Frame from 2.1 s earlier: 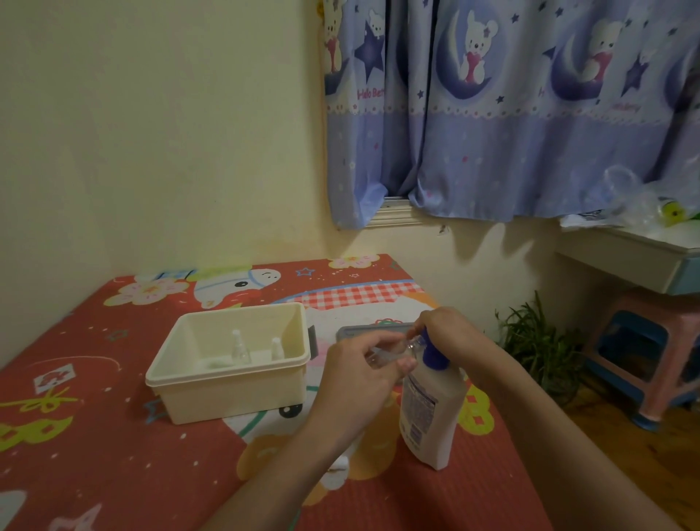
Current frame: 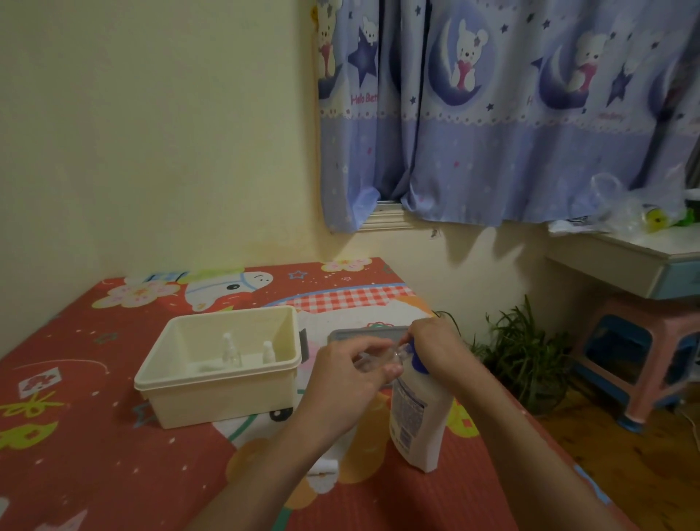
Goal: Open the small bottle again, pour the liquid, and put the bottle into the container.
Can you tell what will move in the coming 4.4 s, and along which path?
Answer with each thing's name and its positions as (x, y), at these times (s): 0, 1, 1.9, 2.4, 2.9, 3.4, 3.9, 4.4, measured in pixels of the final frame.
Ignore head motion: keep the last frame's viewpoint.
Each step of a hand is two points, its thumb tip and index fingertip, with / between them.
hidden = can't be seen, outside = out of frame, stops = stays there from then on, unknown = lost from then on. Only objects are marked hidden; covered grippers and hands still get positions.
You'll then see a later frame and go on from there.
right hand: (415, 337)/(408, 339) (411, 335)/(406, 330) (412, 341)/(410, 331) (414, 336)/(410, 329) (414, 326)/(406, 336) stops

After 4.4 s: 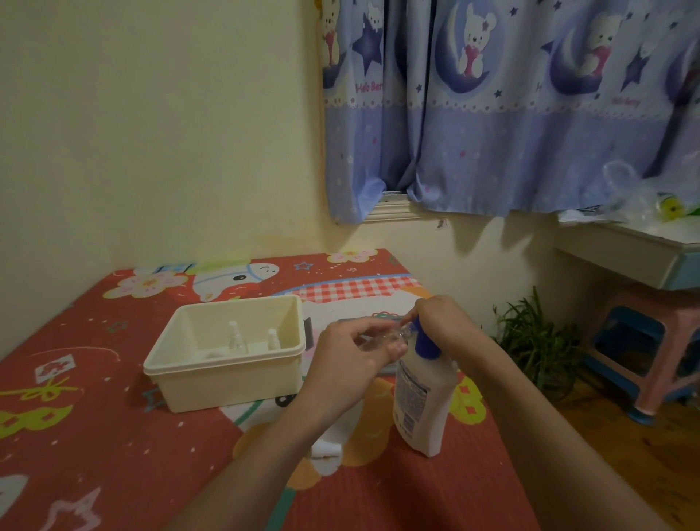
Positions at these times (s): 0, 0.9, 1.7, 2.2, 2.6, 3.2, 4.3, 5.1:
small clear bottle: (383, 342) (384, 339) (384, 348) (385, 346) (389, 343) (393, 346) (388, 351) (327, 336)
left hand: (403, 342)/(401, 322) (403, 342)/(401, 324) (403, 351)/(402, 331) (405, 352)/(404, 335) (407, 348)/(404, 329) (410, 355)/(403, 335) (403, 360)/(390, 343) (342, 334)/(338, 303)
right hand: (417, 309)/(406, 317) (420, 312)/(413, 311) (425, 324)/(418, 317) (421, 326)/(415, 318) (419, 321)/(414, 314) (420, 319)/(412, 314) (422, 291)/(404, 315) (400, 244)/(378, 260)

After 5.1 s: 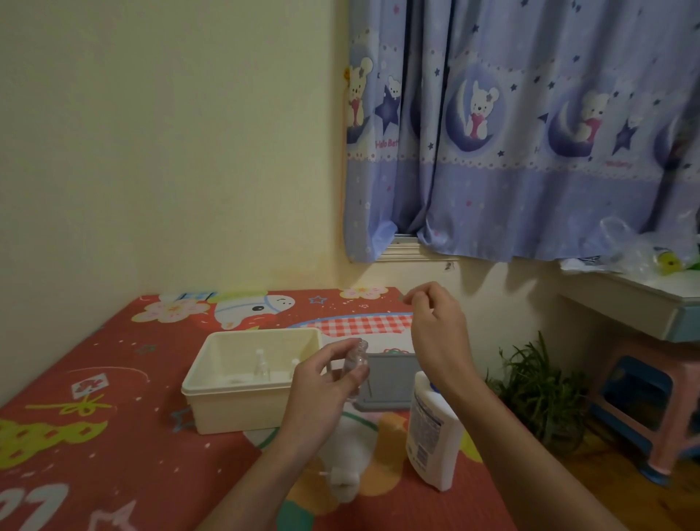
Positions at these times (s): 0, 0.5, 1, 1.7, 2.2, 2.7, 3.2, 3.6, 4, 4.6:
small clear bottle: (355, 367) (300, 375) (276, 396) (269, 410) (275, 415) (277, 410) (281, 406) (285, 411) (293, 419) (289, 413)
small white spray cap: (345, 478) (345, 478) (337, 472) (338, 372) (319, 319) (296, 358) (298, 370) (305, 370) (316, 379) (306, 373)
left hand: (369, 365)/(366, 338) (314, 371)/(310, 344) (292, 392)/(285, 363) (284, 405)/(271, 368) (288, 414)/(285, 385) (291, 402)/(279, 359) (294, 402)/(286, 362) (300, 407)/(290, 366) (310, 414)/(301, 371) (299, 402)/(300, 373)
right hand: (421, 290)/(402, 302) (335, 383)/(337, 384) (332, 484)/(336, 482) (318, 378)/(327, 369) (305, 326)/(308, 336) (284, 367)/(290, 379) (287, 386)/(282, 377) (291, 386)/(295, 381) (315, 391)/(299, 387) (298, 376)/(297, 361)

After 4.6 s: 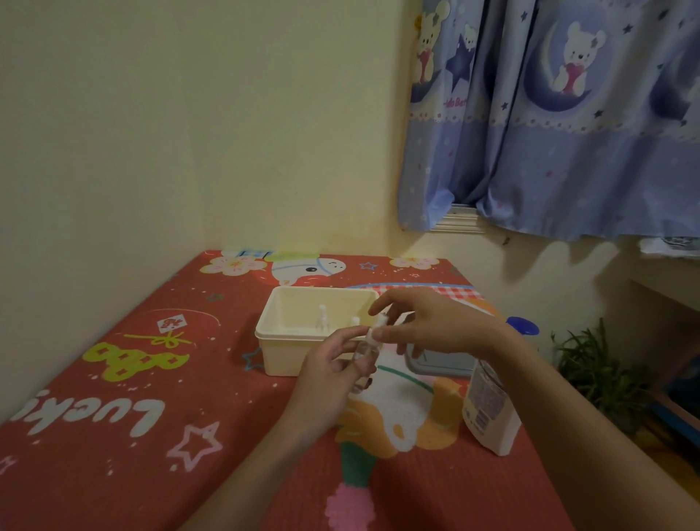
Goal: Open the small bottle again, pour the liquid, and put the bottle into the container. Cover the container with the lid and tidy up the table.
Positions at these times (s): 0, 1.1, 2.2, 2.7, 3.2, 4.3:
small clear bottle: (363, 362) (359, 358) (315, 312) (306, 318) (298, 324) (299, 329)
small white spray cap: (377, 327) (370, 321) (320, 284) (309, 292) (299, 298) (298, 316)
left hand: (371, 353)/(375, 326) (371, 350)/(353, 323) (303, 364)/(312, 360) (269, 369)/(272, 367) (272, 369)/(277, 360) (434, 326)/(432, 316)
right hand: (373, 329)/(369, 316) (365, 331)/(355, 325) (317, 281)/(321, 293) (302, 316)/(291, 314) (294, 297)/(296, 289) (482, 249)/(494, 271)

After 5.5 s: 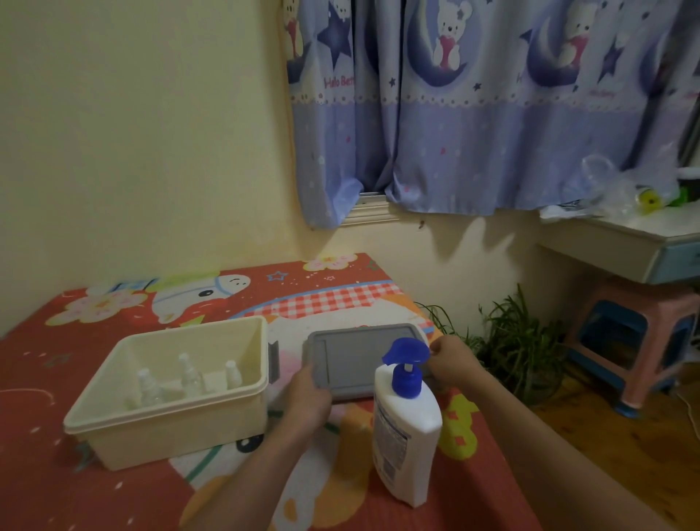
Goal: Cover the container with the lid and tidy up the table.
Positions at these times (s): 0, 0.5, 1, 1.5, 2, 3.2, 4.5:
gray container lid: (366, 358) (371, 319) (325, 289) (227, 295) (162, 331) (169, 363) (184, 364)
left hand: (327, 393)/(320, 358) (320, 357)/(315, 323) (266, 331)/(265, 296) (156, 339)/(162, 308) (79, 386)/(81, 349) (94, 384)/(114, 363) (109, 379)/(117, 393)
right hand: (426, 362)/(425, 361) (450, 329)/(442, 312) (411, 291)/(402, 271) (312, 293)/(309, 285) (254, 326)/(249, 321) (233, 347)/(249, 337) (249, 351)/(268, 353)

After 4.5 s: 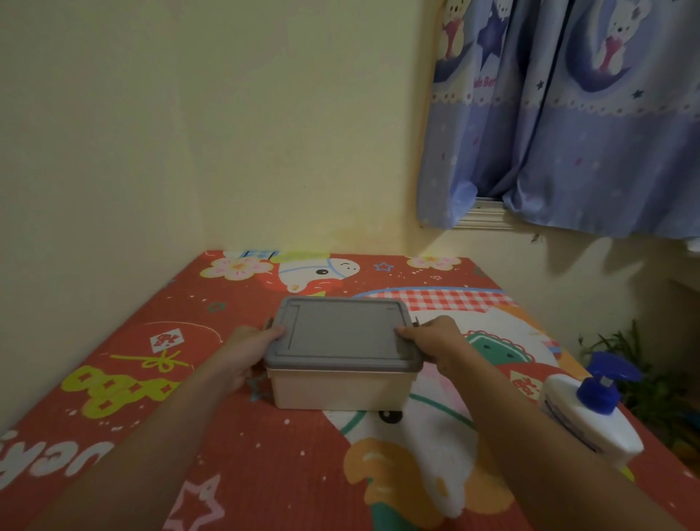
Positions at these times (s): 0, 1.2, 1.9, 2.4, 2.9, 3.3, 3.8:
white bottle with blue pump: (585, 431) (585, 431) (585, 431) (578, 441) (530, 394) (489, 355) (480, 349)
left hand: (285, 331)/(286, 344) (285, 322)/(273, 300) (375, 354)/(374, 332) (388, 356)/(360, 316) (377, 356)/(346, 313) (372, 359)/(339, 314) (363, 358)/(331, 315)
right hand: (396, 332)/(409, 338) (408, 315)/(419, 310) (539, 406)/(547, 407) (542, 471)/(594, 427) (502, 427)/(534, 393) (466, 388)/(492, 359) (458, 382)/(485, 353)

